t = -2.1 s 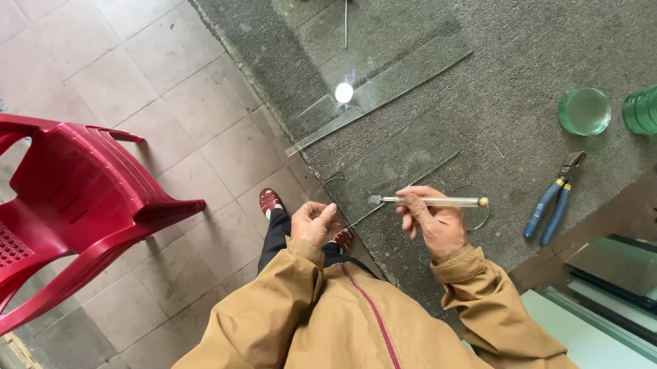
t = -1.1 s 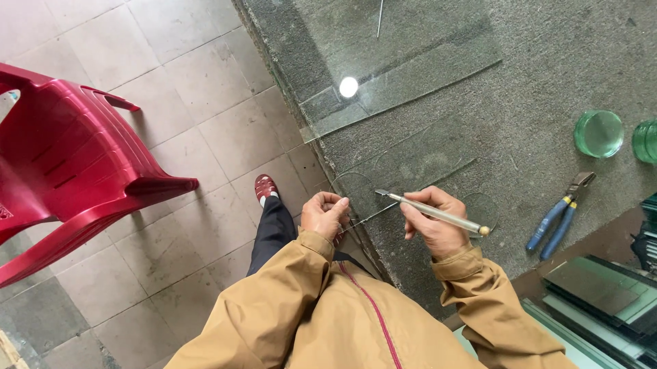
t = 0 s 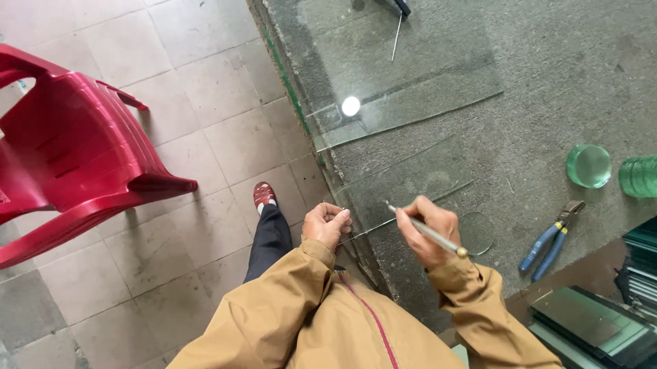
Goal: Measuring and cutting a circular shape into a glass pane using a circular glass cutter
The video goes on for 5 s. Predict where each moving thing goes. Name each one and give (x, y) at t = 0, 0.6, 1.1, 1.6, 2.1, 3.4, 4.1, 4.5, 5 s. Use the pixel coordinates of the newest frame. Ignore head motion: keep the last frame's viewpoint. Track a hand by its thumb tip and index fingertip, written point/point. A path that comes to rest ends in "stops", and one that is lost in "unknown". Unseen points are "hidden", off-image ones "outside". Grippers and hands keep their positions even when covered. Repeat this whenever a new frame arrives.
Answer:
pen-style glass cutter with brass end: (427, 230) (396, 206) (407, 210) (402, 212) (517, 314) (427, 335) (413, 330) outside outside
clear glass strip: (400, 189) (389, 193) (390, 192) (417, 180) stops
small clear glass disc piece: hidden hidden hidden (330, 216) (389, 247) (430, 266) (428, 269) (426, 271) (464, 301)
left hand: (347, 211)/(342, 212) (346, 214)/(342, 216) (346, 212)/(342, 214) (331, 216)/(328, 217) (380, 253)/(378, 243) (383, 262)/(388, 255) (421, 267)/(452, 249) (420, 262)/(441, 245) (470, 299)/(467, 286)
right hand: (399, 212)/(404, 222) (371, 190)/(382, 196) (385, 198)/(391, 206) (416, 215)/(408, 179) (514, 283)/(486, 285) (436, 313)/(435, 321) (420, 310)/(418, 323) (422, 347)/(419, 345) outside

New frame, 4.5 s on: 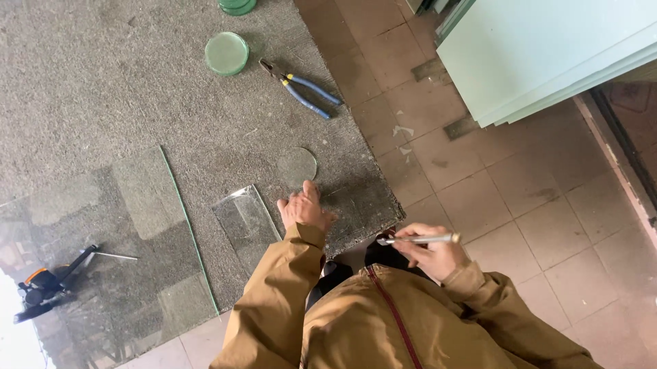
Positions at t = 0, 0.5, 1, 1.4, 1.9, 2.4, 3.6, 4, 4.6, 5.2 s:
pen-style glass cutter with brass end: (421, 239) (430, 194) (452, 163) (466, 151) (472, 121) (477, 127) (413, 174) (243, 179) (240, 205) (279, 225)
clear glass strip: (246, 225) (246, 225) (246, 225) (246, 225) (246, 225) (246, 225) (246, 225) (246, 225) (269, 250) (268, 257)
small clear glass disc piece: (341, 213) (365, 183) (393, 160) (403, 152) (421, 152) (416, 145) (302, 169) stops
left hand: (334, 218)/(317, 199) (362, 178)/(353, 178) (393, 155)/(383, 155) (401, 145)/(393, 149) (421, 149)/(413, 151) (412, 142)/(403, 146) (296, 191)/(271, 188) (297, 308)/(290, 306) (289, 271)/(293, 275) (287, 279)/(291, 281)
right hand: (396, 246)/(398, 241) (444, 201)/(440, 204) (464, 168)/(463, 173) (480, 157)/(474, 161) (486, 126)/(481, 128) (493, 136)/(489, 135) (415, 190)/(414, 187) (261, 190)/(261, 184) (253, 213)/(258, 204) (273, 251)/(275, 246)

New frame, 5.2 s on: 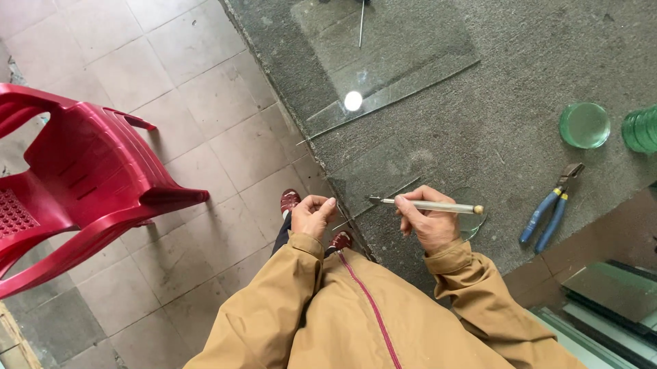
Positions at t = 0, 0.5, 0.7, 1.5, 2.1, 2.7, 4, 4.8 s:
pen-style glass cutter with brass end: (428, 205) (411, 203) (401, 217) (408, 231) (381, 185) (407, 190) outside (431, 343)
clear glass strip: (372, 184) (367, 183) (368, 183) (366, 183) (361, 189) (362, 184) (375, 172) (375, 172)
left hand: (334, 199)/(329, 201) (334, 198)/(331, 200) (335, 199)/(332, 201) (333, 200)/(332, 202) (337, 202)/(336, 205) (331, 203)/(331, 203) (412, 274)/(405, 278) (397, 250)/(395, 241)
right hand: (397, 199)/(399, 199) (385, 194)/(387, 197) (377, 203)/(382, 206) (386, 217)/(394, 227) (360, 171)/(366, 180) (387, 179)/(378, 172) (468, 360)/(470, 358) (437, 320)/(436, 327)

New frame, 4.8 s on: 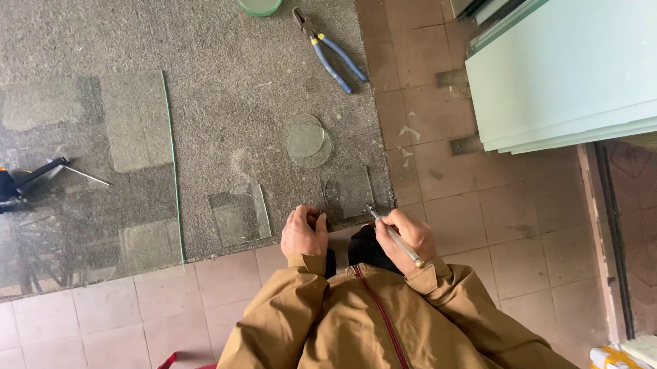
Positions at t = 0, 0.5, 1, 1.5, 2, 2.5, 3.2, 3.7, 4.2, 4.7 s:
pen-style glass cutter with brass end: (396, 237) (391, 244) (451, 258) (438, 221) (477, 183) (500, 155) (511, 136) (502, 144) (533, 106) (529, 111)
small clear glass disc piece: (347, 193) (349, 193) (357, 196) (377, 188) (416, 162) (432, 148) (434, 144) (441, 135) (455, 137) (453, 141)
left hand: (323, 217)/(315, 214) (339, 205)/(327, 185) (341, 175)/(338, 168) (373, 187)/(362, 184) (412, 163)/(404, 162) (434, 148)/(422, 149) (430, 138)/(423, 142) (437, 134)/(431, 138) (466, 135)/(460, 137) (458, 139)/(453, 143)
right hand: (381, 221)/(385, 226) (375, 226)/(384, 231) (432, 252)/(429, 243) (446, 227)/(442, 230) (484, 190)/(480, 195) (505, 164)/(500, 164) (521, 149)/(517, 147) (508, 159)/(509, 154) (539, 123)/(539, 118) (535, 130)/(536, 126)

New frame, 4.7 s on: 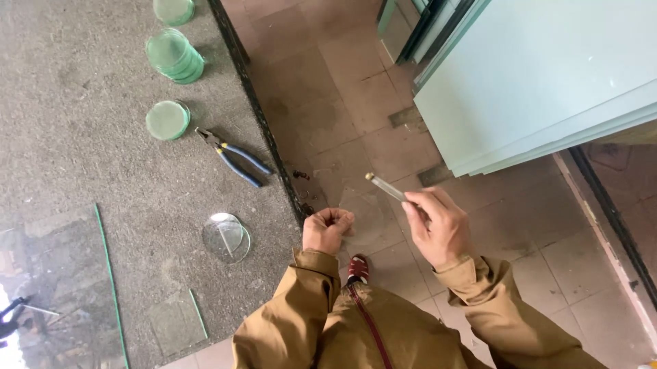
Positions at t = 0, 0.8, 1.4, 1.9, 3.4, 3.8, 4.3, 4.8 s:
pen-style glass cutter with brass end: (393, 192) (379, 203) (364, 212) (224, 209) (201, 201) stops
blue-handled pliers: (232, 156) (232, 156) (232, 156) (232, 156) (359, 240) (357, 238) stops
small clear glass disc piece: (352, 218) (340, 225) (322, 232) (232, 331) (299, 245) stops
left hand: (356, 217)/(353, 220) (334, 223)/(333, 227) (311, 230)/(310, 237) (226, 317)/(228, 319) (300, 246)/(267, 246) stops
right hand: (407, 205)/(408, 201) (394, 216)/(393, 213) (380, 227)/(379, 221) (238, 213)/(225, 210) (380, 243)/(370, 248) (380, 239)/(370, 244) (376, 238)/(370, 242) (374, 237)/(372, 240)

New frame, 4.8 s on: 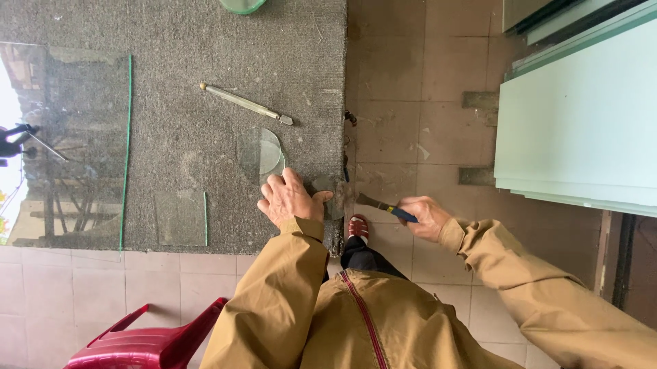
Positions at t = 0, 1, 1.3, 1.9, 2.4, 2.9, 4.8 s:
pen-style glass cutter with brass end: (246, 104) (246, 104) (231, 99) (207, 207) (226, 233) (196, 214) hidden
blue-handled pliers: (391, 209) (306, 69) (311, 76) stops
small clear glass disc piece: (332, 197) (253, 156) (247, 160) stops
left hand: (331, 198)/(297, 184) (249, 158)/(228, 159) (212, 218)/(185, 218) (179, 266)/(158, 270) (186, 223)/(162, 225) (181, 221)/(157, 227) outside
right hand: (408, 221)/(405, 224) (307, 98)/(298, 78) (247, 118)/(250, 98) (199, 209)/(202, 208) (209, 234)/(208, 232) (180, 217)/(182, 213) (134, 176)/(120, 176)

